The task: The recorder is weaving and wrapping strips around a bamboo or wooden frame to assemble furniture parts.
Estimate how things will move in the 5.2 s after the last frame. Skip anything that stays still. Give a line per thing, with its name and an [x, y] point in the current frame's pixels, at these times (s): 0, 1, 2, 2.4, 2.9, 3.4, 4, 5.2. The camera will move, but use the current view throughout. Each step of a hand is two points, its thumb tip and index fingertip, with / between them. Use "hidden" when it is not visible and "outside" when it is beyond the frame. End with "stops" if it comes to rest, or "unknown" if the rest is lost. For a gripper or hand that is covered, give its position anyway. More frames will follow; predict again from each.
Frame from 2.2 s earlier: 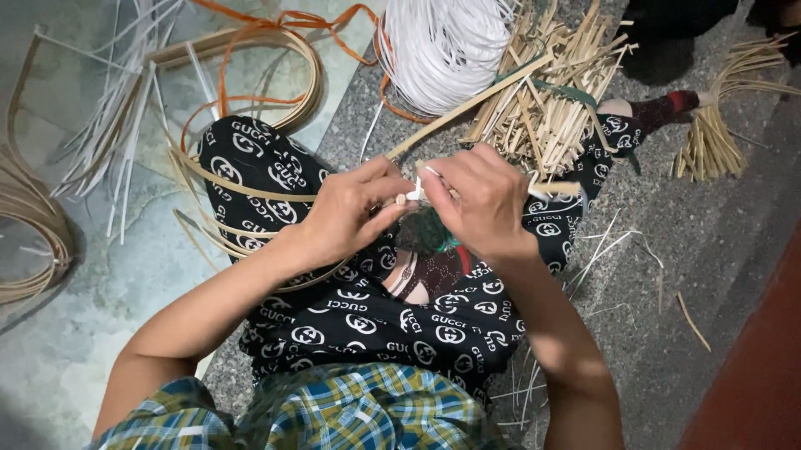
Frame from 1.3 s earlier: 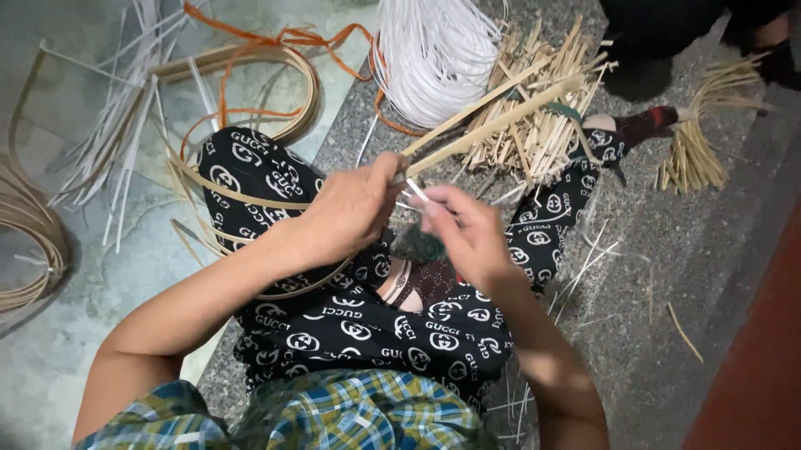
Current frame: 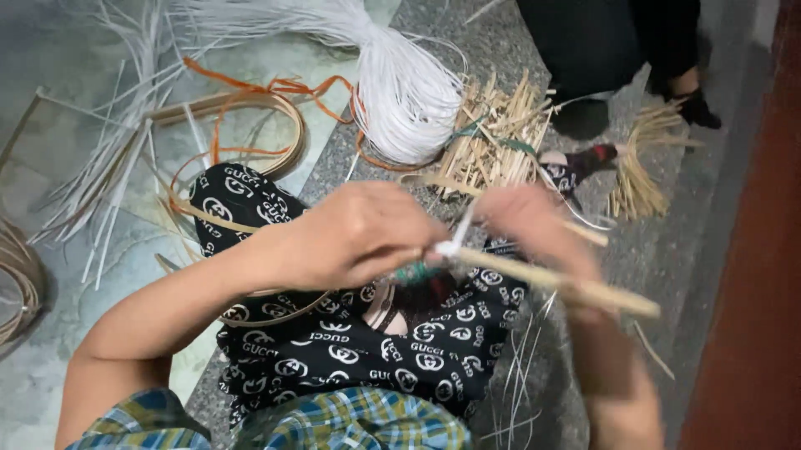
curved bamboo frame with crossbar: [469, 250] [475, 264] [397, 173] [374, 171] [344, 168] [280, 57] [386, 138] [369, 155]
white wrapping strip: [461, 231] [478, 239] [481, 220] [463, 253] [473, 226] [433, 213] [458, 222] [484, 255]
left hand: [422, 269]/[438, 253] [426, 276]/[450, 258] [417, 265]/[438, 250] [379, 225]/[403, 200] [378, 240]/[378, 234] [269, 85]/[266, 74] [424, 198]/[452, 177] [422, 224]/[452, 203]
right hand: [485, 208]/[473, 215] [499, 197]/[489, 208] [512, 191]/[501, 189] [420, 293]/[422, 320] [548, 215]/[540, 226] [635, 378]/[643, 380] [468, 252]/[448, 235] [533, 295]/[531, 289]

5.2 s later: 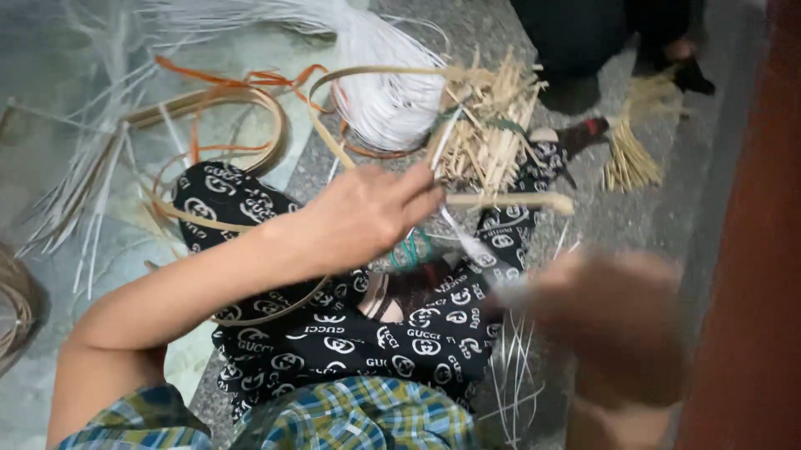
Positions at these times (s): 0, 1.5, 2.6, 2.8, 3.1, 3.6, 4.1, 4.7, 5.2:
curved bamboo frame with crossbar: [344, 150] [349, 153] [377, 129] [391, 124] [422, 140] [352, 136] [368, 155] [371, 161] [383, 178]
white wrapping strip: [468, 243] [448, 278] [417, 220] [469, 232] [444, 216] [404, 214] [394, 231] [391, 253] [388, 253]
left hand: [404, 217]/[432, 192] [414, 204]/[441, 182] [345, 149]/[356, 139] [350, 141]/[366, 127] [394, 173]/[413, 158] [382, 191]/[397, 165] [374, 200]/[390, 179] [367, 205]/[386, 180] [366, 206]/[381, 185]
right hand: [520, 279]/[518, 273] [458, 366]/[447, 361] [469, 292]/[456, 296] [572, 331]/[573, 327] [473, 232]/[473, 206] [399, 239]/[399, 235] [406, 263]/[396, 272] [405, 291]/[398, 300] [401, 295]/[399, 313]

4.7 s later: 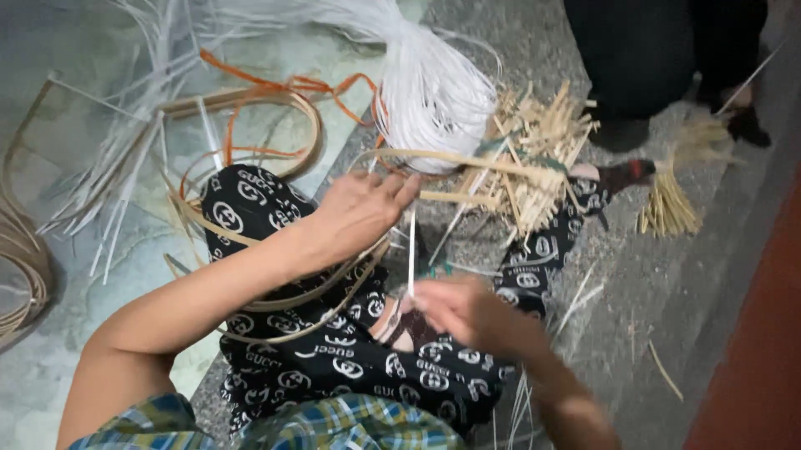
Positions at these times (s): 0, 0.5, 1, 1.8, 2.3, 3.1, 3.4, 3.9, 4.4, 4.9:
curved bamboo frame with crossbar: [400, 155] [410, 174] [397, 159] [396, 161] [381, 166] [378, 171] [379, 168] [381, 172] [367, 169] [363, 172]
white wrapping strip: [412, 254] [407, 252] [413, 248] [459, 190] [418, 250] [417, 255] [427, 228] [423, 236] [421, 239] [412, 259]
left hand: [391, 202]/[414, 177] [389, 202]/[407, 181] [397, 213]/[411, 196] [409, 228]/[420, 211] [404, 221]/[419, 207] [395, 225]/[408, 211] [413, 234]/[420, 218] [415, 233]/[422, 219] [406, 232]/[415, 214] [401, 229]/[411, 214]
right hand: [422, 294]/[414, 302] [416, 295]/[412, 312] [420, 281]/[414, 288] [513, 150]/[500, 171] [413, 261]/[412, 221] [433, 290]/[416, 299] [442, 235]/[444, 234] [436, 253]/[429, 243] [426, 263]/[420, 255] [413, 281]/[409, 287]

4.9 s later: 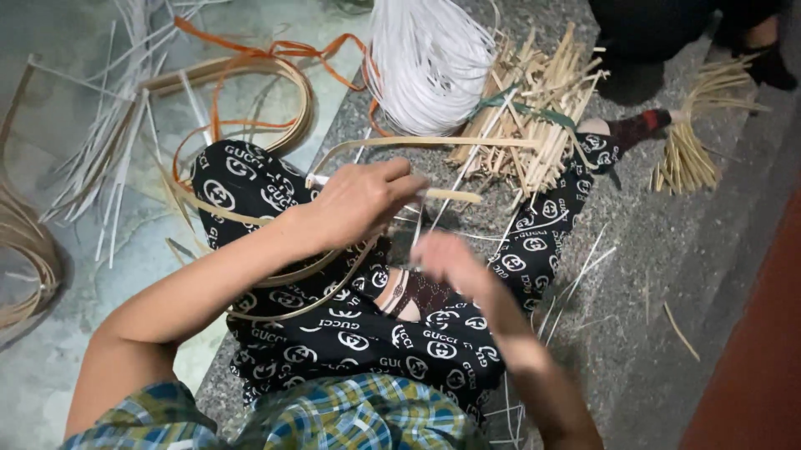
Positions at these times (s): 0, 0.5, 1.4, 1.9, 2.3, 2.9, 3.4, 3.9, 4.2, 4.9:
white wrapping strip: [417, 234] [417, 241] [436, 223] [431, 218] [463, 186] [425, 231] [424, 244] [430, 249] [444, 231] [461, 188]
left hand: [404, 203]/[415, 188] [405, 215]/[422, 193] [420, 224]/[430, 205] [413, 221]/[426, 200] [421, 228]/[428, 210] [410, 217]/[427, 196] [409, 225]/[426, 205] [414, 226]/[428, 211] [435, 241]/[431, 231] [428, 239]/[423, 229]
right hand: [419, 256]/[415, 262] [420, 273]/[409, 279] [441, 249]/[439, 253] [439, 244]/[440, 253] [490, 166]/[486, 180] [430, 247]/[417, 242] [426, 269]/[419, 281] [432, 283]/[426, 292] [470, 204]/[466, 222] [501, 146]/[487, 167]

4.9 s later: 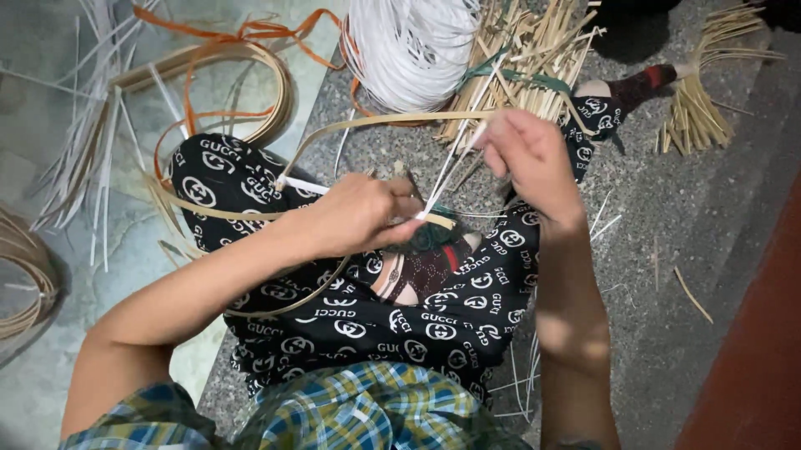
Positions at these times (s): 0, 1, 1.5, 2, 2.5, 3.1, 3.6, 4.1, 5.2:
curved bamboo frame with crossbar: [344, 125] [336, 132] [327, 116] [323, 101] [348, 170] [335, 205] [342, 244] [267, 277] [200, 331]
white wrapping strip: [451, 172] [420, 244] [418, 243] [423, 237] [447, 240] [436, 265] [444, 272] [445, 290] [450, 275]
left hand: [419, 227]/[414, 217] [399, 210]/[417, 190] [397, 211]/[419, 188] [406, 216]/[417, 198] [432, 202]/[437, 202] [477, 238]/[490, 237] [472, 126]/[483, 112] [439, 140]/[459, 131] [394, 265]/[400, 254]
right hand: [490, 125]/[477, 148] [422, 291]/[416, 304] [419, 283]/[411, 292] [424, 264]/[432, 279] [452, 221]/[451, 207] [486, 218]/[483, 213] [502, 230]/[498, 227] [478, 248]/[473, 246] [424, 242]/[428, 242]

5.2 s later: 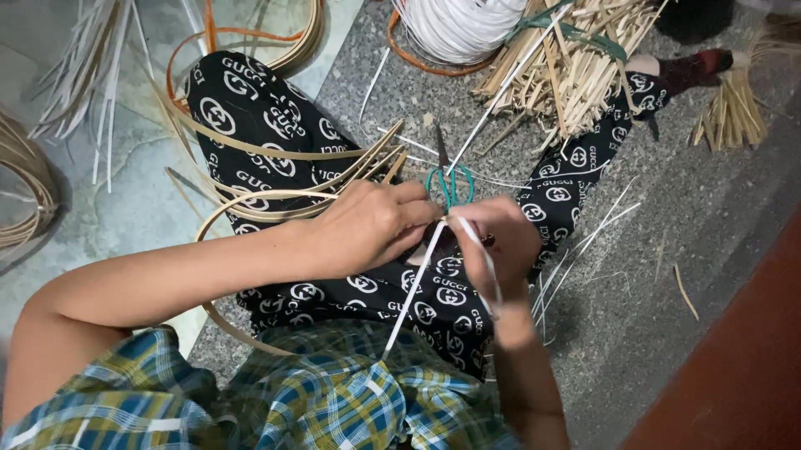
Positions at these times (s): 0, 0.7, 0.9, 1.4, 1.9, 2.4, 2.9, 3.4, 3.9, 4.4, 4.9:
curved bamboo frame with crossbar: [204, 281] [209, 279] [211, 280] [213, 276] [213, 280] [218, 280] [232, 288] [216, 316] [221, 312] [218, 330] [229, 316]
white wrapping strip: [479, 250] [443, 230] [431, 232] [487, 227] [488, 231] [461, 226] [460, 196] [464, 224] [467, 218] [483, 226] [467, 218]
left hand: [420, 233]/[429, 221] [428, 253]/[437, 243] [422, 252]/[435, 247] [419, 253]/[455, 241] [418, 260]/[451, 236] [426, 265]/[457, 243] [427, 180]/[448, 172] [456, 229]/[483, 220] [444, 200]/[469, 192] [444, 252]/[485, 247] [445, 202]/[465, 193]
right hand: [455, 211]/[461, 211] [451, 195]/[449, 198] [457, 192]/[456, 195] [532, 213]/[530, 220] [446, 269]/[436, 261] [483, 229]/[475, 228] [480, 217]/[476, 196] [474, 218]/[484, 208] [477, 240]/[461, 231] [506, 206]/[496, 229] [476, 250]/[465, 257]

